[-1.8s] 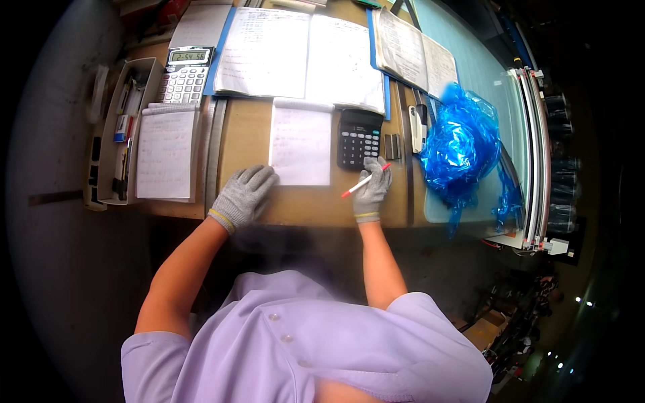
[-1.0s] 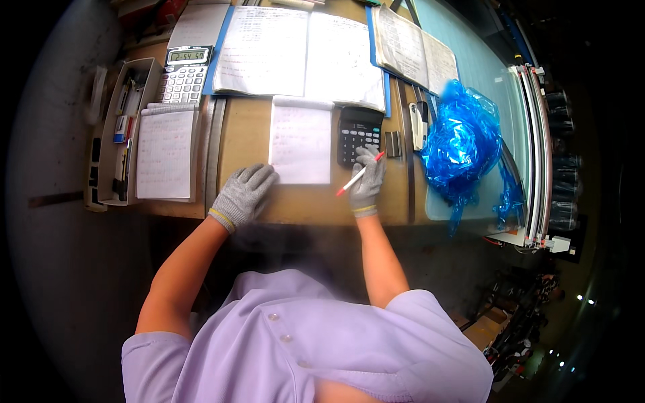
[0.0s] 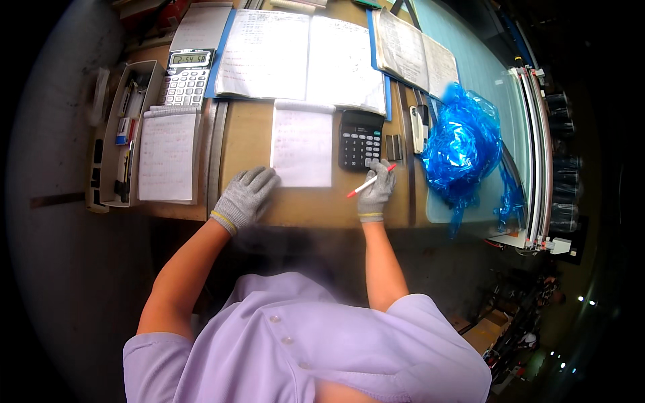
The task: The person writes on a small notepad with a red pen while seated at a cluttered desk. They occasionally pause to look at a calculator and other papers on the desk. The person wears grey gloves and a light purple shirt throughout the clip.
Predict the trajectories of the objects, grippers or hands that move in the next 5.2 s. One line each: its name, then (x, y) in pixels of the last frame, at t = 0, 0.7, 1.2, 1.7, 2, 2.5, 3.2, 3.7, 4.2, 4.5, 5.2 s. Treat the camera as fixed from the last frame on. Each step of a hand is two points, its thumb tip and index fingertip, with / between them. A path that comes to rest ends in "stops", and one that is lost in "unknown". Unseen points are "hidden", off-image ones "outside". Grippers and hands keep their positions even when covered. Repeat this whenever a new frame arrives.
red and white pen: (372, 180) (345, 171) (314, 174) (317, 174) (318, 173) (316, 173) (322, 175) stops
right hand: (370, 169)/(372, 164) (333, 155)/(328, 147) (296, 164)/(298, 160) (301, 164)/(301, 160) stops

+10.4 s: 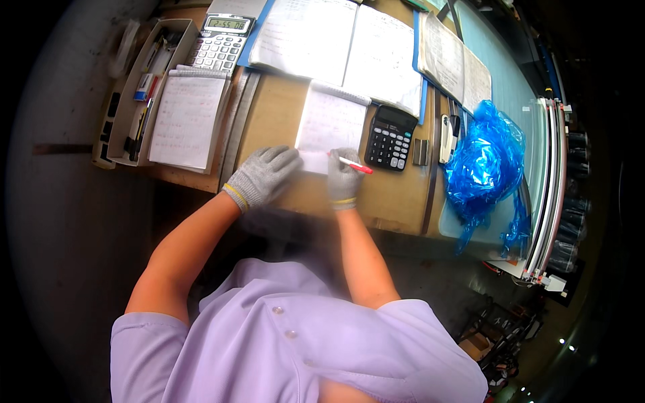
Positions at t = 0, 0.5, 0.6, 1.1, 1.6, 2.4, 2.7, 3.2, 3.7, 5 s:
red and white pen: (350, 163) (356, 165) (354, 163) (355, 164) (363, 165) (352, 165) (352, 165) (353, 166) (354, 167) (359, 171)
right hand: (331, 151)/(333, 154) (335, 153)/(337, 158) (336, 152)/(338, 157) (334, 152)/(337, 157) (342, 152)/(342, 153) (349, 150)/(347, 143) (346, 149)/(347, 145) (349, 150)/(348, 145) (349, 150)/(347, 144) (347, 154)/(346, 153)

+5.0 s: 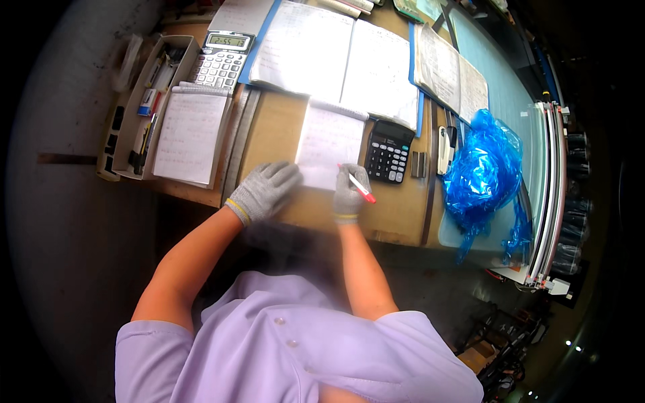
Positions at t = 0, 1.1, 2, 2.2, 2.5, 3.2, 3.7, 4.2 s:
red and white pen: (358, 184) (362, 180) (365, 178) (365, 178) (367, 180) (368, 176) (361, 181) (357, 176)
right hand: (345, 168)/(344, 167) (346, 168)/(343, 170) (353, 168)/(348, 167) (353, 167)/(347, 167) (355, 167)/(348, 167) (356, 170)/(347, 171) (358, 167)/(356, 158) (350, 163)/(352, 168)

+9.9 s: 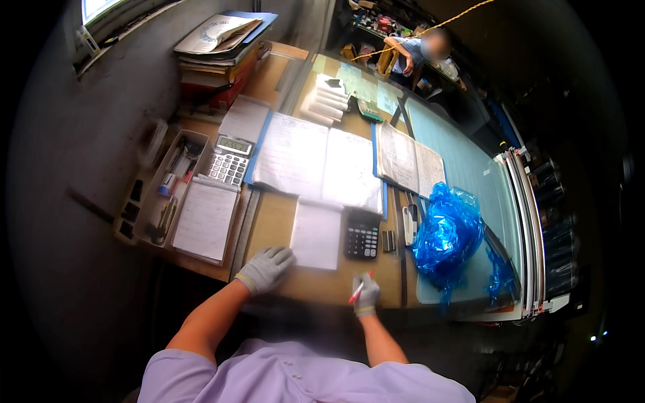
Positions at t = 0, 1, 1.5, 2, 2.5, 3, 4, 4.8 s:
red and white pen: (361, 287) (367, 302) stops
right hand: (357, 275)/(360, 280) (363, 292)/(367, 299) stops

